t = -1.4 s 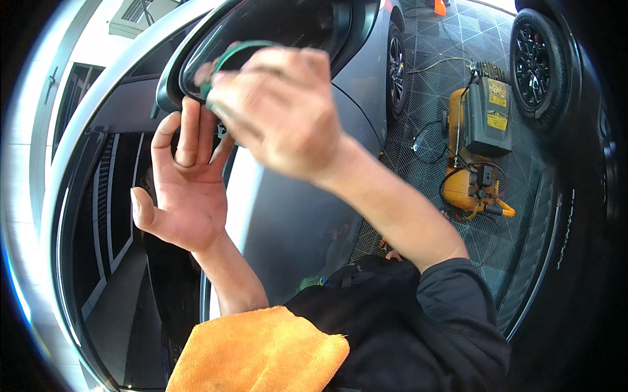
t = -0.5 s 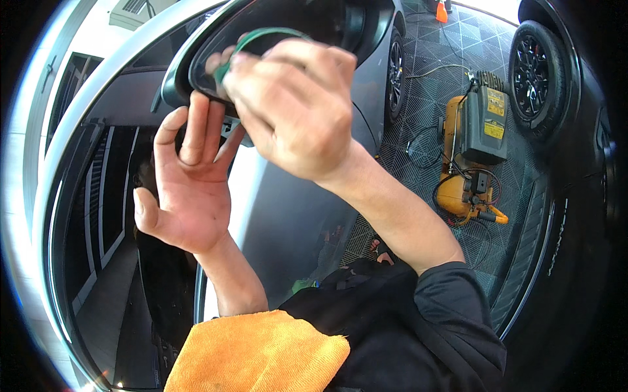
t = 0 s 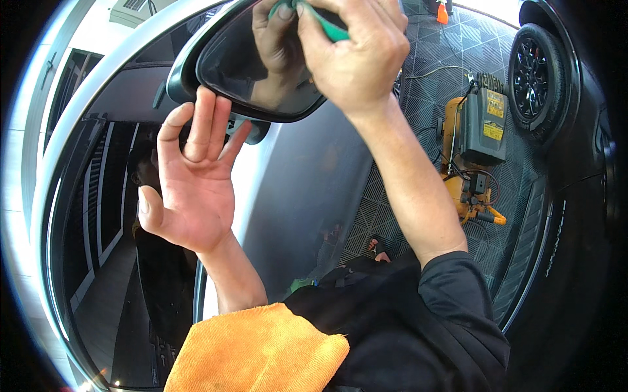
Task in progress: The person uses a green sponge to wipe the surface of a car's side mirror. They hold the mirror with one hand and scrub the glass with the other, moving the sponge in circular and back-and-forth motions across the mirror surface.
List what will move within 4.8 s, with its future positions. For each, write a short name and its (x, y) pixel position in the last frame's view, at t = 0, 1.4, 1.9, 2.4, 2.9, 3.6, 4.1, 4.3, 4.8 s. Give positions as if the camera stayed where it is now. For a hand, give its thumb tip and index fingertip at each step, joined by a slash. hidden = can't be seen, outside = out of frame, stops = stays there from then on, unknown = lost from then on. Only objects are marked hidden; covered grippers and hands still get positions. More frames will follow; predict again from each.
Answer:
round green sponge pad: (327, 22) (353, 41) (284, 59) (278, 110) (308, 69) (305, 69) (341, 37) (335, 51) (262, 114)
left hand: (128, 197)/(178, 106) (126, 181)/(177, 101) (124, 183)/(177, 99) (134, 180)/(182, 101) (152, 193)/(184, 103) (199, 110)/(141, 96) (212, 81)/(173, 68) (209, 78)/(172, 68) (205, 68)/(177, 55)
right hand: (291, 27)/(297, 27) (319, 42)/(330, 27) (287, 73)/(293, 43) (273, 114)/(271, 88) (290, 83)/(288, 53) (302, 76)/(306, 41) (327, 54)/(334, 22) (333, 59)/(335, 27) (272, 80)/(258, 50)

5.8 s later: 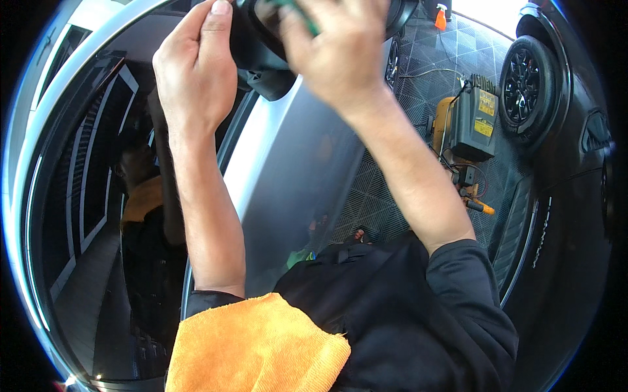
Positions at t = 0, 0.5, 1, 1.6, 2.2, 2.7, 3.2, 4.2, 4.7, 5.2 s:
round green sponge pad: (302, 17) (298, 34) (334, 25) outside outside (332, 1) outside outside (326, 41) (333, 75)
left hand: (216, 7)/outside outside outside outside outside outside outside outside outside outside
right hand: (302, 17)/outside (290, 53)/(282, 27) (320, 32)/(325, 2) (366, 2)/outside (364, 3)/outside (346, 18)/outside (368, 1)/outside (362, 8)/outside (328, 58)/(330, 42) (330, 90)/(326, 72)

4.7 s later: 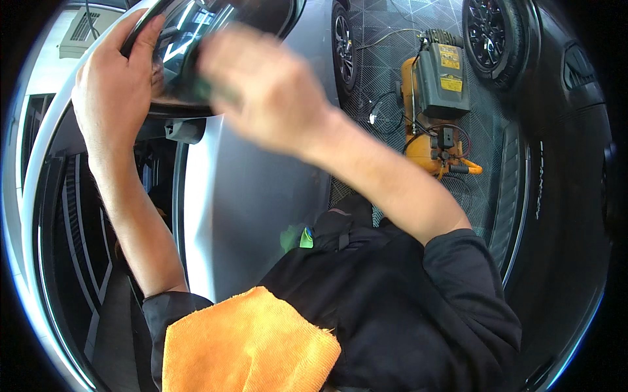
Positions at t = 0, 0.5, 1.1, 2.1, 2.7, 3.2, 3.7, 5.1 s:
round green sponge pad: (216, 73) (243, 100) (221, 110) (223, 19) (239, 61) outside (201, 69) (245, 76)
left hand: (149, 32)/(132, 23) (146, 20)/(150, 26) (161, 16)/(144, 13) (154, 21)/(134, 21) (154, 23)/(134, 22) (157, 23)/(139, 24) (161, 21)/(142, 19) (160, 29)/(151, 37)
right hand: (225, 90)/(219, 73) (246, 115)/(233, 101) (238, 118)/(223, 96) (232, 63)/(245, 21) (238, 70)/(245, 38) (245, 27)/(239, 4) (227, 82)/(201, 71) (233, 117)/(216, 110)

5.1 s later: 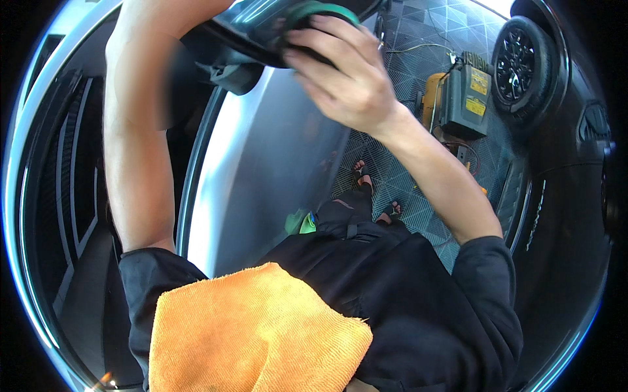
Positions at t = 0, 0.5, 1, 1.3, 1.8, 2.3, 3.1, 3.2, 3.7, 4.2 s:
round green sponge pad: (319, 34) (285, 4) (340, 22) (307, 32) (345, 13) (316, 43) outside outside outside (334, 8)
right hand: (290, 72)/(278, 58) (296, 33)/(294, 6) (317, 32)/(320, 7) (301, 51)/(298, 21) (322, 29)/(326, 3) (314, 58)/(325, 24) (429, 7)/outside (406, 4)/outside outside (327, 24)/outside

